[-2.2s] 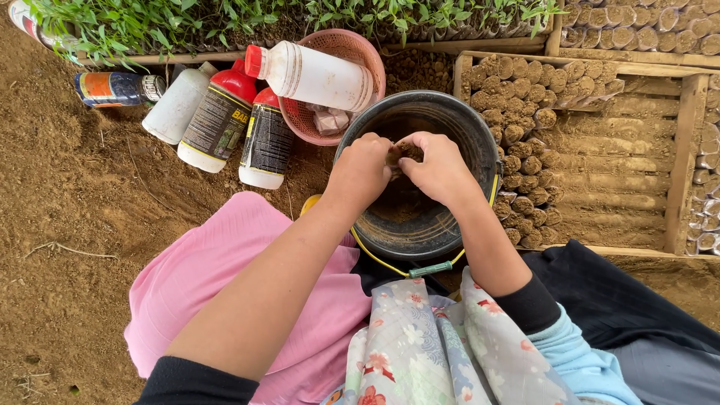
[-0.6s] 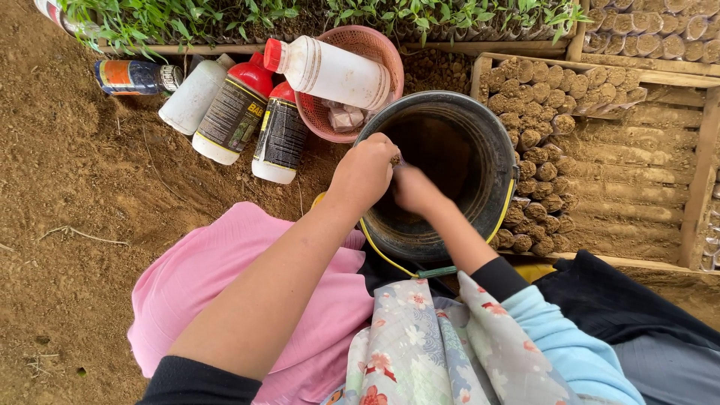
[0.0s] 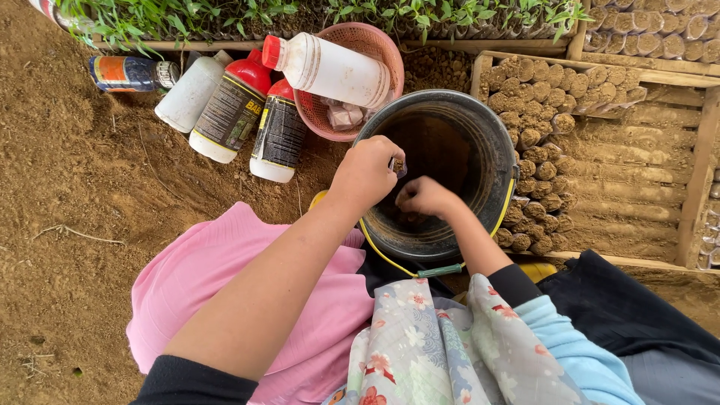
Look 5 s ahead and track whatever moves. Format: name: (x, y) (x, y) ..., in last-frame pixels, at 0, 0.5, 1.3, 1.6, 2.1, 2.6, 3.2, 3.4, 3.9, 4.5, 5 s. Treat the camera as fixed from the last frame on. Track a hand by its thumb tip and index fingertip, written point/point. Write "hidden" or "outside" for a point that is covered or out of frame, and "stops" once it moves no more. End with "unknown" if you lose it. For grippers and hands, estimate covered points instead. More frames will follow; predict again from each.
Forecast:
small plastic seedling bag: (398, 166) (410, 163) (414, 163) (412, 163) (410, 160) (406, 158) (408, 163) (409, 162) (409, 161) (404, 156) (411, 153)
left hand: (388, 171)/(402, 157) (400, 168)/(408, 153) (404, 167)/(416, 156) (405, 170)/(417, 162) (397, 164)/(409, 154) (394, 164)/(405, 148) (396, 169)/(407, 154) (398, 168)/(408, 151) (400, 168)/(410, 154) (409, 159)/(410, 144) (411, 173)/(427, 126)
right hand: (403, 209)/(399, 203) (422, 166)/(422, 150) (431, 162)/(428, 152) (424, 167)/(429, 170) (423, 158)/(428, 164) (402, 200)/(396, 192) (416, 196)/(409, 190) (434, 167)/(428, 157) (423, 168)/(413, 154) (409, 165)/(410, 160) (436, 161)/(427, 159)

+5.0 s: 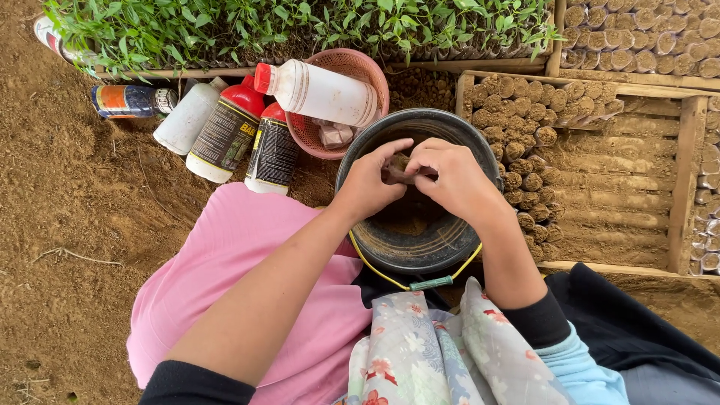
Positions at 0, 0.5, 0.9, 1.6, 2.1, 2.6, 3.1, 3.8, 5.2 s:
small plastic seedling bag: (397, 169) (404, 170) (403, 173) (407, 174) (406, 182) (405, 175) (404, 177) (401, 172) (401, 178)
left hand: (399, 188)/(411, 143) (401, 186)/(410, 145) (408, 195)/(417, 167) (404, 192)/(415, 167) (398, 193)/(413, 175) (402, 190)/(415, 167) (407, 195)/(417, 162) (401, 188)/(413, 157) (392, 187)/(406, 167)
right hand: (420, 175)/(412, 174) (442, 153)/(435, 145) (431, 205)/(434, 196) (435, 171)/(430, 152) (425, 183)/(404, 169) (423, 195)/(408, 175) (424, 197)/(406, 175) (449, 173)/(450, 161) (417, 182)/(400, 167)

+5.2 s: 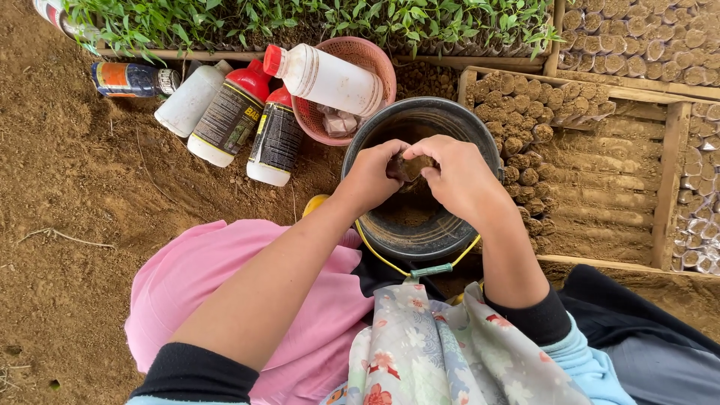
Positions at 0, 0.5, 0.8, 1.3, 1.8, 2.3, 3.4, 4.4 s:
small plastic seedling bag: (407, 168) (408, 165) (406, 165) (407, 165) (408, 163) (406, 164) (431, 159) (416, 161)
left hand: (397, 177)/(412, 158) (406, 185)/(415, 155) (414, 188)/(416, 157) (416, 185)/(420, 152) (406, 181)/(415, 153) (405, 179)/(411, 152) (438, 178)/(444, 142) (419, 179)/(427, 148)
right hand: (425, 170)/(408, 155) (448, 150)/(430, 132) (431, 188)/(427, 177) (406, 209)/(409, 206) (431, 162)/(424, 145) (433, 168)/(405, 147) (477, 155)/(446, 127) (433, 203)/(425, 202)

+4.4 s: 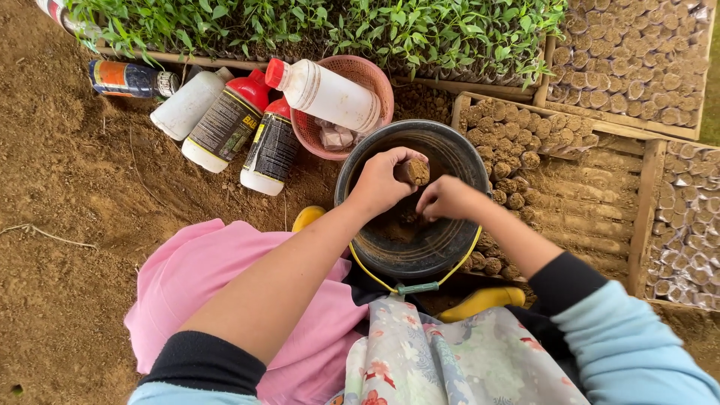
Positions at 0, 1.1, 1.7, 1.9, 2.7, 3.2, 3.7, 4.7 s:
small plastic seedling bag: (414, 172) (428, 181) (445, 193) (444, 197) (535, 180) (531, 176) (523, 167) (523, 167)
left hand: (416, 190)/(425, 161) (437, 201)/(440, 157) (433, 204)/(441, 158) (435, 205)/(437, 162) (431, 228)/(451, 200) (409, 235)/(441, 214) (406, 238)/(438, 214) (370, 193)/(380, 178)
right hand: (427, 214)/(420, 213) (462, 211)/(427, 166) (442, 218)/(431, 175) (443, 214)/(434, 184) (531, 194)/(524, 182) (536, 197)/(524, 173) (538, 187)/(531, 168) (389, 222)/(387, 220)

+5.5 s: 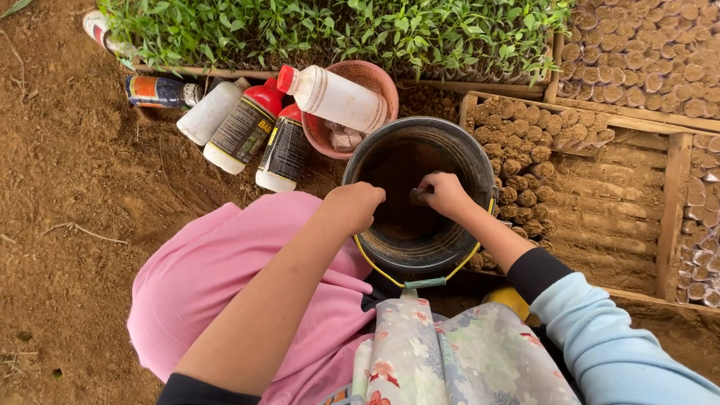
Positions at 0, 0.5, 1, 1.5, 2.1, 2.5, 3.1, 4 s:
small plastic seedling bag: (420, 196) (406, 193) (406, 189) (402, 176) (403, 174) (399, 175) (404, 174) (407, 181)
left hand: (368, 214)/(379, 198) (381, 201)/(381, 179) (410, 204)/(399, 165) (392, 179)/(394, 150) (385, 181)/(396, 184) (384, 178)/(392, 175) (389, 178)/(396, 177) (398, 187)/(401, 179)
right hand: (421, 195)/(420, 192) (409, 190)/(408, 187) (399, 181)/(411, 190) (402, 174)/(404, 182) (408, 182)/(411, 167) (412, 186)/(409, 194) (403, 248)/(397, 243) (416, 188)/(407, 168)

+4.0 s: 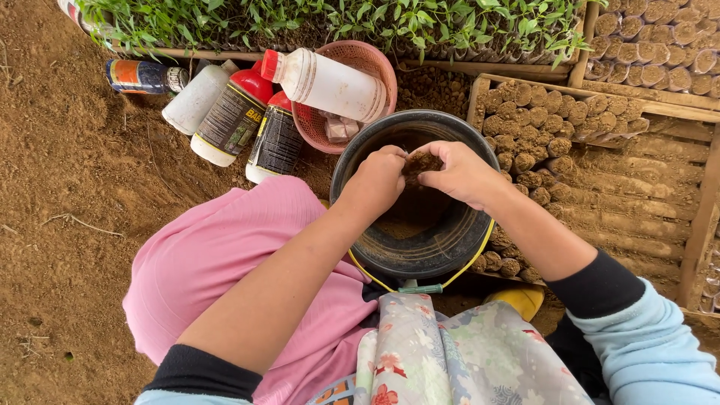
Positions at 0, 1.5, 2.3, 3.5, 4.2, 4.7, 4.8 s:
small plastic seedling bag: (409, 171) (409, 174) (398, 179) stops
right hand: (420, 179)/(410, 156) (422, 164)/(418, 169) (447, 193)/(444, 198) (417, 182)/(407, 168) (422, 183)/(415, 180) (418, 228)/(406, 226) (416, 227)/(410, 230)

